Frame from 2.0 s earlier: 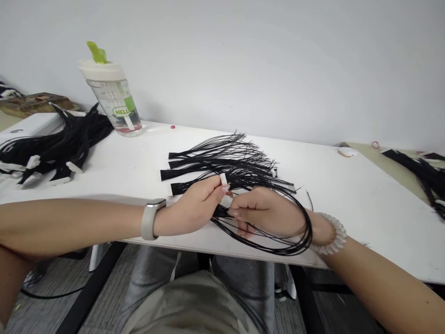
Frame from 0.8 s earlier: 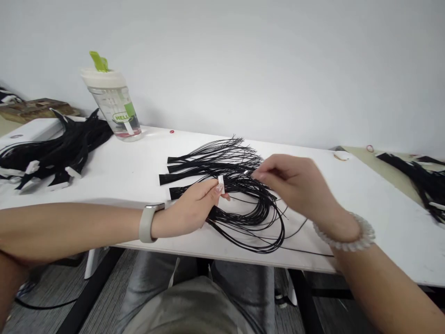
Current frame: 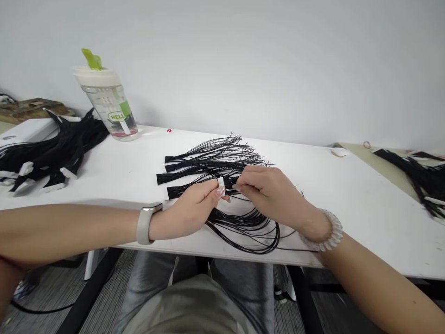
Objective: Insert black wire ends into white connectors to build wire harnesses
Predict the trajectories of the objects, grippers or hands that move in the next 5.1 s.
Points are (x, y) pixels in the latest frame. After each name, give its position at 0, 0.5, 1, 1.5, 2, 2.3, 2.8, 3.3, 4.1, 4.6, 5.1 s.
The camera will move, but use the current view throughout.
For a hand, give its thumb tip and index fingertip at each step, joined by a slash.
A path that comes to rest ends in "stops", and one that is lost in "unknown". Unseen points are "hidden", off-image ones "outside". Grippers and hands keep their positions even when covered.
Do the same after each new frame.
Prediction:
black wire harness with white connectors: (249, 227) (249, 229) (258, 224) (260, 212) (261, 215) (253, 219) (251, 227) (250, 226) (250, 230) (248, 235) (248, 238)
left hand: (226, 189)/(222, 206) (228, 194)/(219, 209) (219, 180)/(217, 196) (211, 176)/(210, 194) (216, 179)/(210, 196) (220, 182)/(219, 198) (219, 185)/(219, 204) (221, 185)/(216, 206) (223, 188)/(222, 207) (224, 191)/(217, 211) (225, 193)/(217, 214)
right hand: (243, 185)/(243, 196) (238, 191)/(237, 201) (250, 192)/(262, 178) (245, 213)/(264, 222) (257, 195)/(261, 204) (320, 128)/(319, 114) (248, 181)/(245, 187) (254, 183)/(244, 188) (253, 184)/(246, 192) (247, 192)/(243, 198) (243, 191)/(243, 198)

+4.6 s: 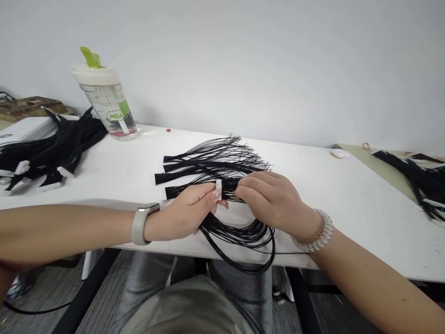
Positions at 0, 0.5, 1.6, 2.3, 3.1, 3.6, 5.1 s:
black wire harness with white connectors: (245, 237) (245, 240) (247, 209) (243, 227) (244, 229) (245, 233) (252, 174)
left hand: (221, 192)/(214, 212) (222, 194)/(214, 215) (213, 174)/(212, 190) (221, 185)/(215, 203) (223, 190)/(215, 210) (223, 190)/(214, 208) (213, 189)/(208, 201)
right hand: (244, 193)/(241, 199) (240, 192)/(240, 199) (324, 132)/(319, 114) (238, 182)/(235, 190) (239, 184)/(238, 193) (235, 190)/(234, 198) (314, 127)/(317, 125)

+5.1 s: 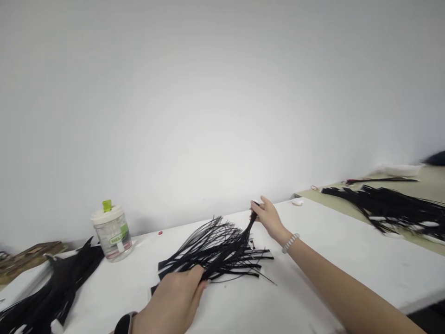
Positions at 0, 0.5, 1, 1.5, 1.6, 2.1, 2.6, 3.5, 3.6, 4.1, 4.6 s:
black wire harness with white connectors: (228, 250) (93, 174) (191, 213) (191, 238) (199, 238) (214, 230) (212, 247) (212, 329) (213, 332) stops
left hand: (200, 274)/(199, 288) (47, 218)/(57, 214) (181, 233)/(179, 236) (194, 253)/(197, 252) (190, 256)/(193, 251) (189, 257)/(188, 260) (177, 267)/(179, 266) (186, 271)/(184, 295) (186, 272)/(183, 297) (185, 283)/(182, 305) (186, 282)/(183, 302)
right hand: (254, 201)/(258, 197) (247, 225)/(244, 213) (170, 292)/(153, 269) (182, 256)/(176, 230) (200, 237)/(197, 227) (235, 216)/(234, 206) (237, 201)/(237, 194) (196, 268)/(205, 279) (197, 269)/(206, 281) (200, 271)/(199, 270) (200, 274)/(210, 282)

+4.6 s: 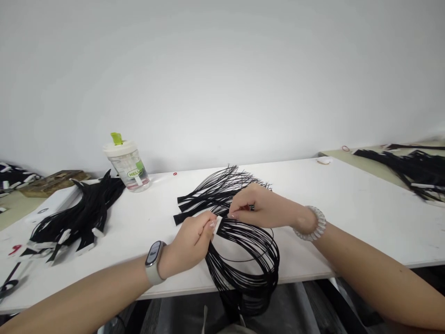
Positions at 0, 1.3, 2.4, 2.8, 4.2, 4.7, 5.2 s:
black wire harness with white connectors: (248, 267) (246, 263) (251, 271) (243, 249) (249, 269) stops
left hand: (213, 221)/(210, 236) (212, 216)/(209, 233) (212, 211)/(210, 229) (203, 201)/(204, 221) (215, 222)/(212, 237) stops
right hand: (232, 217)/(241, 224) (235, 212)/(239, 220) (241, 230)/(224, 202) (249, 217)/(236, 193) (239, 215)/(243, 214) (235, 223)/(241, 230) (235, 220)/(242, 226)

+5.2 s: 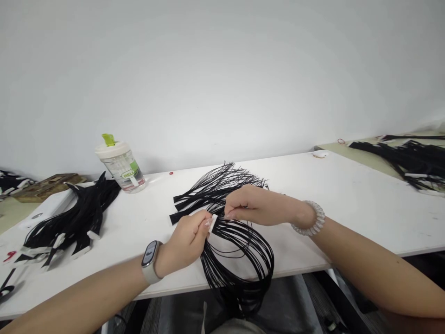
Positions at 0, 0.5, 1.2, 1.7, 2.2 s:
black wire harness with white connectors: (242, 264) (241, 262) (246, 266) (233, 265) (204, 213)
left hand: (209, 219)/(206, 235) (208, 218)/(204, 233) (205, 210)/(203, 228) (206, 198)/(204, 218) (196, 190)/(192, 204)
right hand: (228, 217)/(235, 223) (233, 214)/(235, 216) (241, 233)/(228, 211) (234, 231)/(236, 221) (219, 248)/(229, 241)

